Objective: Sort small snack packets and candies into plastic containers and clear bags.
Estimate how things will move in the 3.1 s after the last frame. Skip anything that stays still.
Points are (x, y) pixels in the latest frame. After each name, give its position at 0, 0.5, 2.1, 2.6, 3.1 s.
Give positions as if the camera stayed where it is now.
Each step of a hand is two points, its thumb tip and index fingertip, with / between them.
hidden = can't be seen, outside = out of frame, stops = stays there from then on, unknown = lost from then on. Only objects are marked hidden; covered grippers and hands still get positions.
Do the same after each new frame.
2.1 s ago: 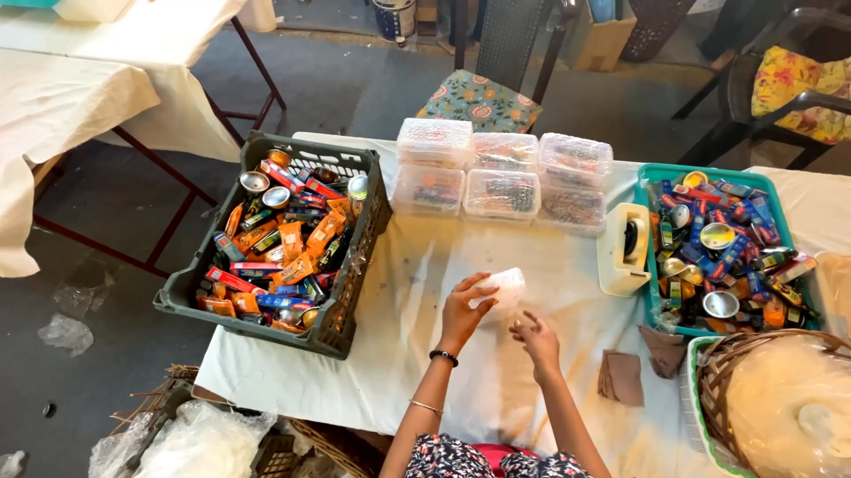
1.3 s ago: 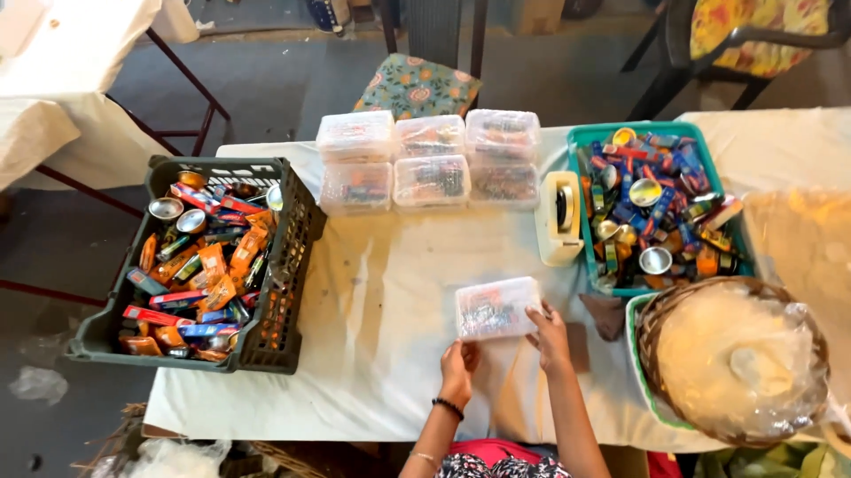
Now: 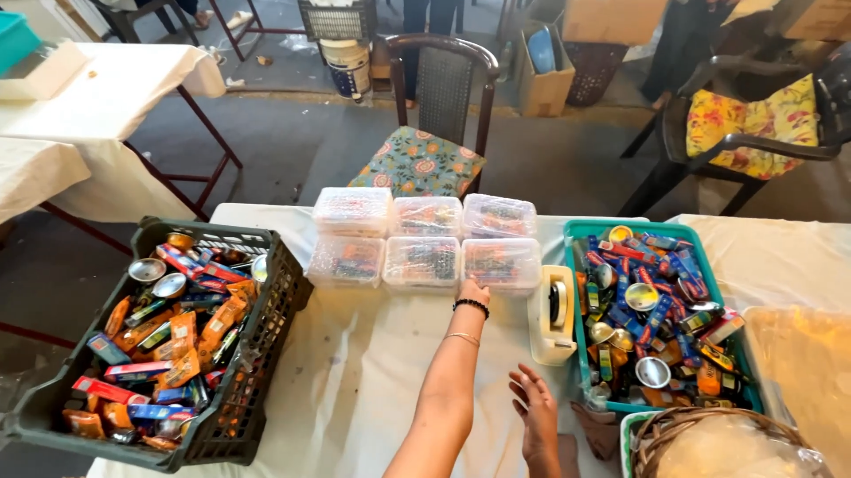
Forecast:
left hand: (476, 265)/(482, 262) (455, 288)/(470, 279) (507, 214)/(494, 193) (378, 391)/(364, 364) outside
right hand: (527, 377)/(522, 366) (516, 393)/(514, 387) unknown

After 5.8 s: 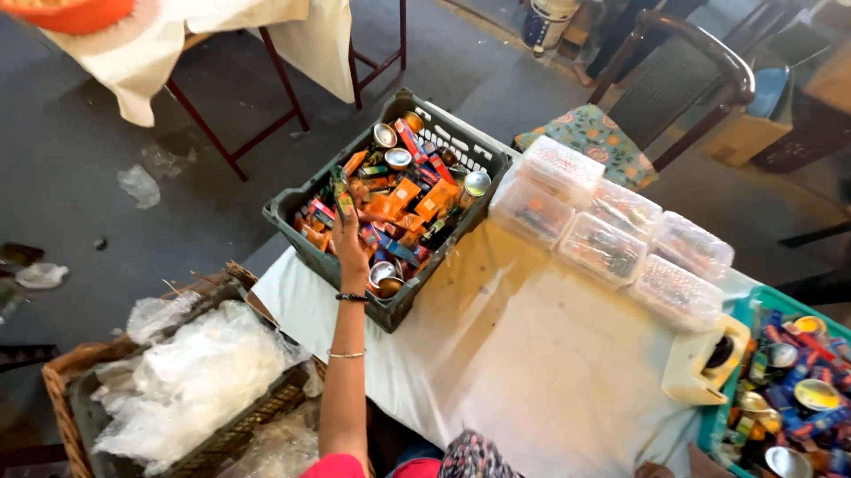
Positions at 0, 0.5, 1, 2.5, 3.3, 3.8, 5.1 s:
flat brown cloth piece: hidden hidden (649, 464) (663, 477) outside outside (591, 361)
black and green packet: (344, 202) (355, 202) hidden (526, 268) stops
orange sachet: hidden hidden hidden (514, 273) (534, 285) stops
small blue and red carton: hidden hidden hidden hidden (390, 213) hidden (550, 344)
left hand: (345, 210)/(357, 198) (366, 207)/(360, 188) (386, 219)/(370, 214) (391, 211)/(391, 204) (399, 215)/(386, 211) (432, 231)/(436, 206) (559, 350)/(554, 346)

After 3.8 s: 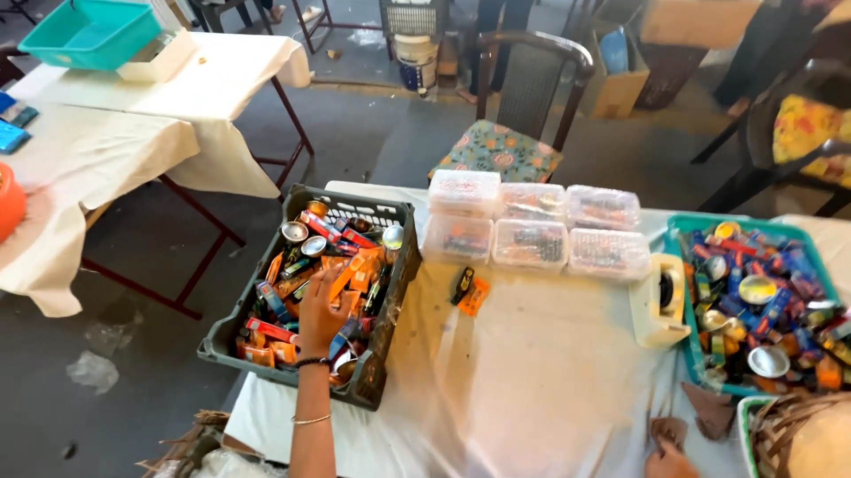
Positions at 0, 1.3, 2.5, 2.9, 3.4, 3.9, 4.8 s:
flat brown cloth piece: (668, 432) (522, 349) (502, 410) (509, 398) (496, 395) (481, 391) hidden
small blue and red carton: hidden (501, 347) (482, 378) (481, 371) (499, 399) (472, 381) hidden
left hand: (345, 289)/(339, 266) (510, 349)/(506, 347) (475, 351)/(470, 360) (461, 342)/(473, 347) (490, 368)/(507, 364) (461, 367)/(468, 363) (489, 373)/(504, 357)
right hand: (658, 448)/(658, 429) (518, 364)/(519, 349) (505, 382)/(495, 386) (512, 373)/(507, 372) (482, 371)/(495, 356) (490, 400)/(474, 388) (481, 384)/(494, 363)

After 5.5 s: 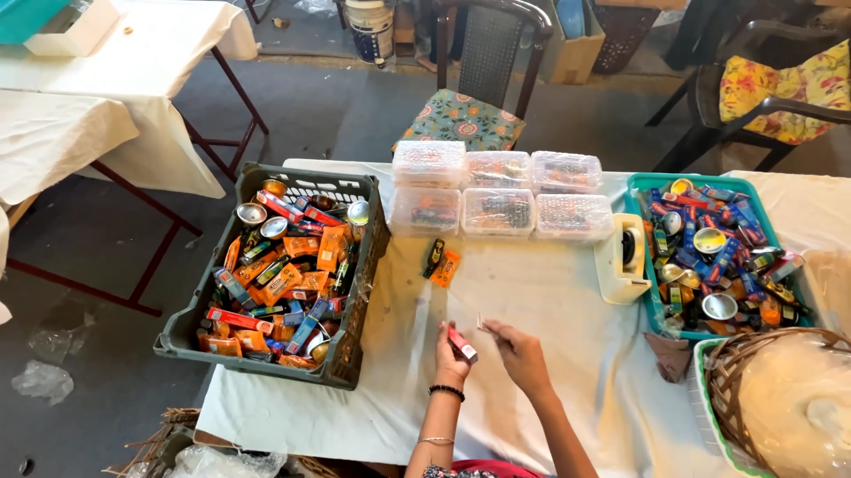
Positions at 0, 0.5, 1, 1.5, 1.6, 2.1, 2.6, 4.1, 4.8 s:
flat brown cloth piece: (487, 328) (479, 347) (490, 333) (487, 330) (487, 329) (483, 326) (505, 307) (455, 344) (507, 350)
small blue and red carton: (460, 344) (475, 336) (499, 342) (506, 347) (505, 343) (479, 322) hidden hidden hidden
left hand: (442, 320)/(449, 318) (467, 327)/(473, 317) (484, 334)/(496, 318) (514, 384)/(500, 314) (517, 382)/(499, 307) (520, 353)/(467, 305) (543, 384)/(513, 321) (467, 324)/(491, 326) (503, 342)/(505, 341)
right hand: (494, 339)/(484, 325) (480, 350)/(474, 342) (493, 325)/(495, 306) (507, 320)/(503, 314) (512, 321)/(504, 317) (498, 323)/(489, 323) (504, 328)/(508, 297) (467, 340)/(460, 315) (508, 343)/(500, 345)

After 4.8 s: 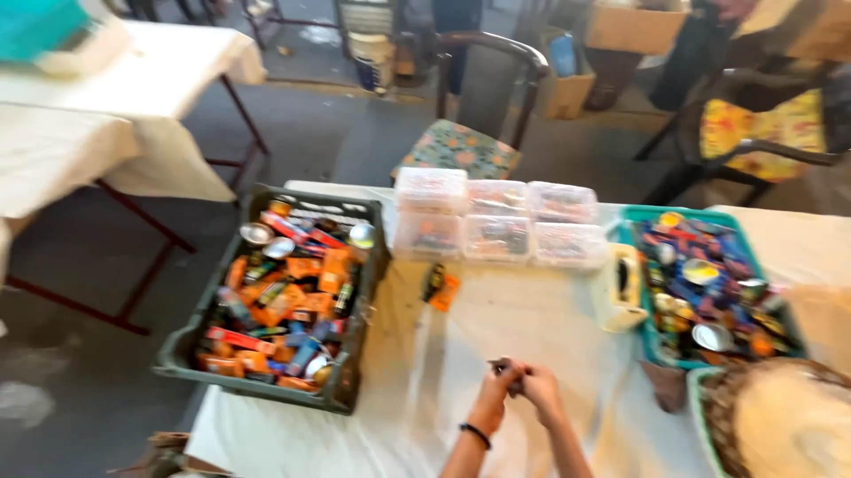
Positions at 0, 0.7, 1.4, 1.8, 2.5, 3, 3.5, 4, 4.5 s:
flat brown cloth piece: (511, 376) (532, 364) (534, 359) (534, 364) (541, 372) (543, 351) (553, 340) (562, 303) (529, 322)
small blue and red carton: hidden (513, 353) hidden hidden (529, 363) (537, 347) (547, 338) (516, 318) (540, 335)
left hand: (509, 367)/(511, 367) (498, 345)/(522, 347) (523, 341)/(554, 347) (517, 343)/(537, 350) (513, 345)/(533, 358) (532, 337)/(536, 342) (552, 337)/(529, 328) (535, 328)/(508, 305) (573, 386)/(532, 327)
right hand: (512, 369)/(504, 370) (534, 351)/(540, 344) (538, 368)/(537, 343) (532, 366)/(534, 344) (538, 379)/(544, 355) (548, 358)/(554, 334) (558, 345)/(563, 318) (568, 312)/(557, 298) (534, 335)/(529, 315)

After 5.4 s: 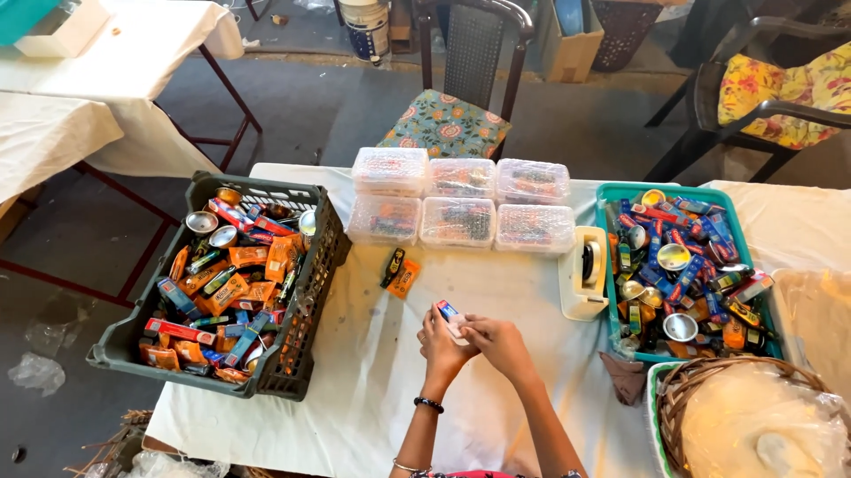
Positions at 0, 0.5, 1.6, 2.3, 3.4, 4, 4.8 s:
flat brown cloth piece: (459, 331) (483, 325) (488, 327) (478, 324) (505, 329) (509, 332) (497, 336)
small blue and red carton: (451, 317) (480, 328) (461, 310) (461, 311) (514, 356) (516, 361) (478, 290)
left hand: (484, 345)/(432, 304) (507, 359)/(455, 303) (495, 339)/(437, 293) (503, 345)/(433, 297) (521, 376)/(497, 309) (526, 389)/(497, 314) (491, 317)/(459, 274)
right hand: (466, 333)/(462, 326) (486, 328)/(493, 311) (494, 337)/(502, 321) (484, 320)/(497, 290) (500, 310)/(508, 286) (515, 298)/(496, 294) (492, 310)/(482, 316)

